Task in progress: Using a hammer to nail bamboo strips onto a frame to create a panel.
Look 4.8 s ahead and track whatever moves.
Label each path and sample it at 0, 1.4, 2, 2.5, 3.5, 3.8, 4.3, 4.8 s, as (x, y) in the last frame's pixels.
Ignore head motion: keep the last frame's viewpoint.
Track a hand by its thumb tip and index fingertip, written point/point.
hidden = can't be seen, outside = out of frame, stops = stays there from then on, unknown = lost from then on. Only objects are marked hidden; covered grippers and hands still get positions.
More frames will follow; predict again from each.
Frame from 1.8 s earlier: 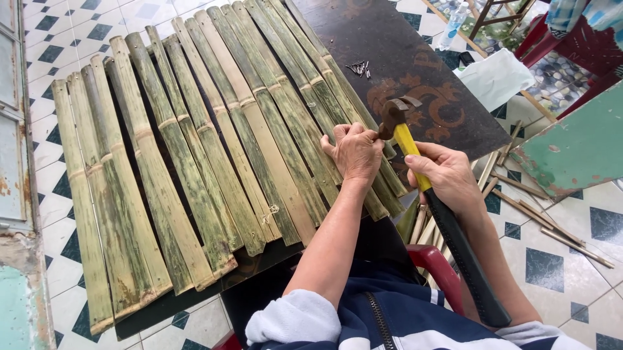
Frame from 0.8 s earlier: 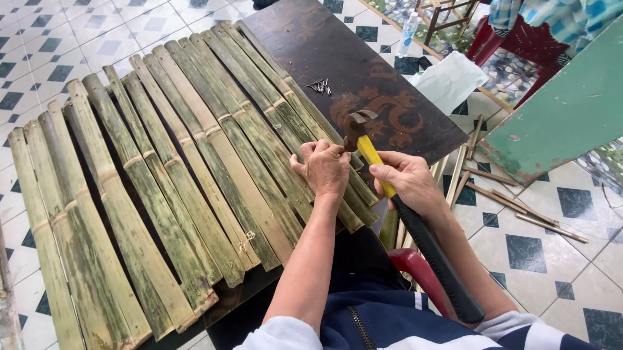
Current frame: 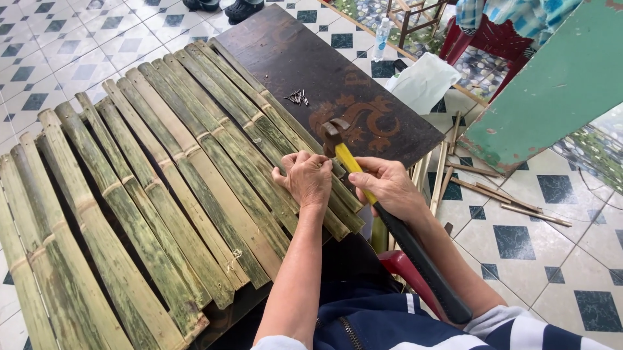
claw hammer with yellow and black handle: (380, 208) (382, 209) (382, 208) (385, 207) (388, 202) (393, 198) (396, 202) (403, 180)
left hand: (327, 163)/(327, 162) (328, 162)/(329, 160) (327, 162)/(328, 162) (327, 162)/(328, 163) (327, 167)/(329, 162) (333, 174)/(330, 161) (354, 192)/(344, 179) (373, 198)/(354, 177)
right hand: (349, 176)/(345, 160) (352, 178)/(347, 161) (349, 178)/(345, 163) (352, 177)/(348, 164) (359, 171)/(355, 160) (369, 168)/(366, 157) (369, 175)/(368, 160) (371, 154)/(373, 136)

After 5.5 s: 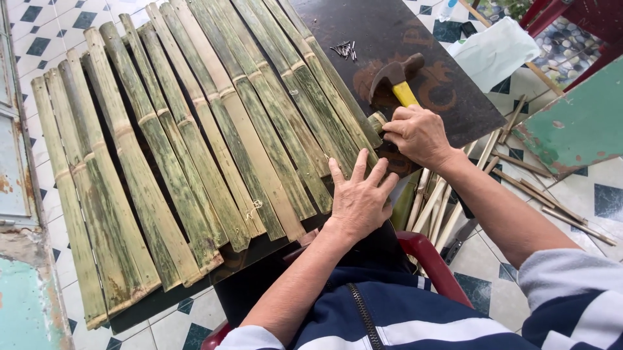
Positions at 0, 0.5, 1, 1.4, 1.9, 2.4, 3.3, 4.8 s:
claw hammer with yellow and black handle: (431, 141) (431, 141) (431, 141) (431, 141) (439, 135) (418, 189) (410, 192) (415, 196)
left hand: (385, 207)/(392, 179) (383, 213)/(390, 177) (380, 208)/(380, 177) (376, 202)/(376, 173) (346, 174)/(351, 156) (335, 134)/(348, 119) (339, 133)/(348, 121) (331, 133)/(347, 121)
right hand: (382, 133)/(385, 131) (384, 138)/(392, 138) (362, 61)/(357, 51) (371, 52)/(381, 40) (413, 103)/(418, 95) (384, 151)/(381, 145) (373, 156)/(373, 146) (380, 151)/(381, 141)

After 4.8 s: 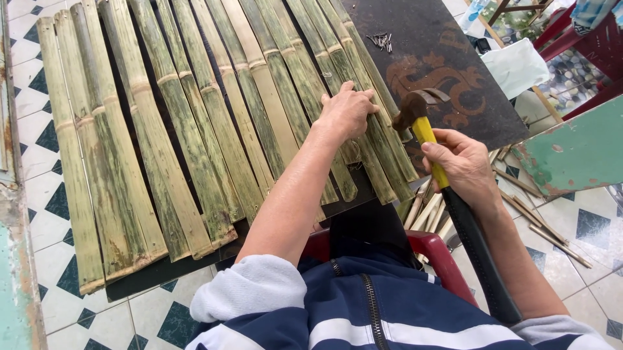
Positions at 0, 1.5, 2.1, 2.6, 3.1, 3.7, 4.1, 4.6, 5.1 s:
claw hammer with yellow and black handle: (449, 193) (440, 191) (447, 206) (438, 209) (438, 209) (438, 209) (434, 212) (418, 207) (416, 207)
left hand: (361, 122)/(379, 112) (362, 121)/(378, 114) (368, 129)/(364, 110) (369, 133)/(363, 111) (369, 133)/(364, 111) (364, 134)/(364, 112) (353, 130)/(359, 106) (348, 120)/(357, 108) (357, 115)/(356, 112)
right hand: (425, 143)/(423, 134) (411, 146)/(412, 130) (417, 161)/(417, 142) (405, 165)/(405, 145) (406, 165)/(406, 144) (405, 168)/(406, 146) (403, 170)/(406, 146) (386, 162)/(387, 141) (387, 164)/(386, 140)

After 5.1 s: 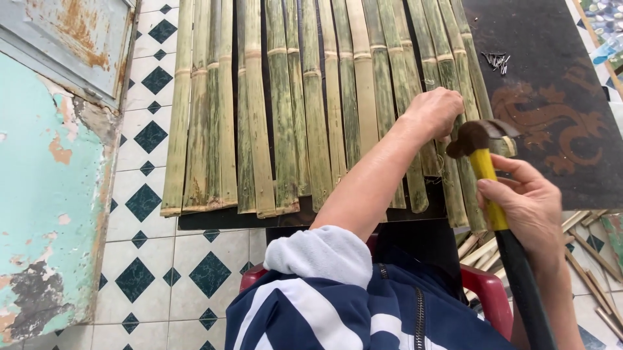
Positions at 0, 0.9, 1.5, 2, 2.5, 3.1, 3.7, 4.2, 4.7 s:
claw hammer with yellow and black handle: (505, 235) (500, 237) (495, 237) (492, 238) (490, 241) (488, 230) (482, 230) (483, 236) (483, 235)
green bamboo strip: (313, 93) (313, 93) (313, 93) (314, 89) (316, 88) (316, 88) (308, 87) (300, 78) (297, 66)
left hand: (449, 129)/(450, 125) (358, 144)/(356, 156) (337, 197)/(321, 168) (337, 201)/(322, 171) (304, 153)/(305, 145) (313, 82)/(306, 79) (305, 90)/(303, 77) (301, 94)/(297, 69) (303, 63)/(280, 49)
right hand: (479, 184)/(485, 160) (472, 186)/(479, 166) (466, 190)/(471, 165) (464, 193)/(468, 167) (459, 196)/(464, 170) (462, 195)/(465, 168) (455, 195)/(456, 167) stops

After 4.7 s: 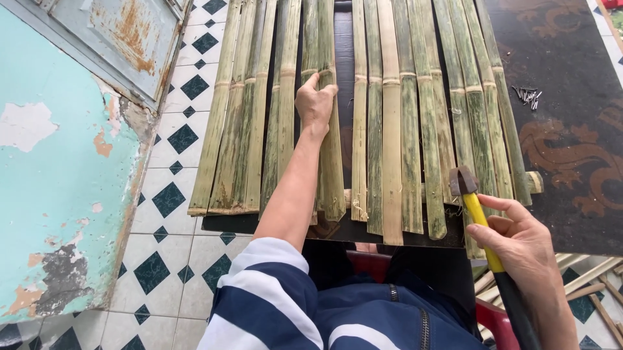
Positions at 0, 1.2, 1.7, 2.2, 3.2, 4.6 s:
claw hammer with yellow and black handle: (499, 269) (510, 278) (513, 279) (507, 275) (515, 280) (503, 271)
green bamboo strip: (328, 89) (341, 104) (300, 104) (285, 115) (304, 112) (309, 115)
left hand: (334, 88)/(314, 73) (342, 78)/(348, 85) (302, 85)/(294, 67) (286, 104)/(282, 88) (309, 109)/(309, 89) (315, 114)/(301, 91)
right hand: (470, 229)/(474, 199) (485, 228)/(491, 204) (490, 228)/(496, 204) (483, 225)/(491, 201) (492, 224)/(500, 199) (479, 214)/(483, 187)

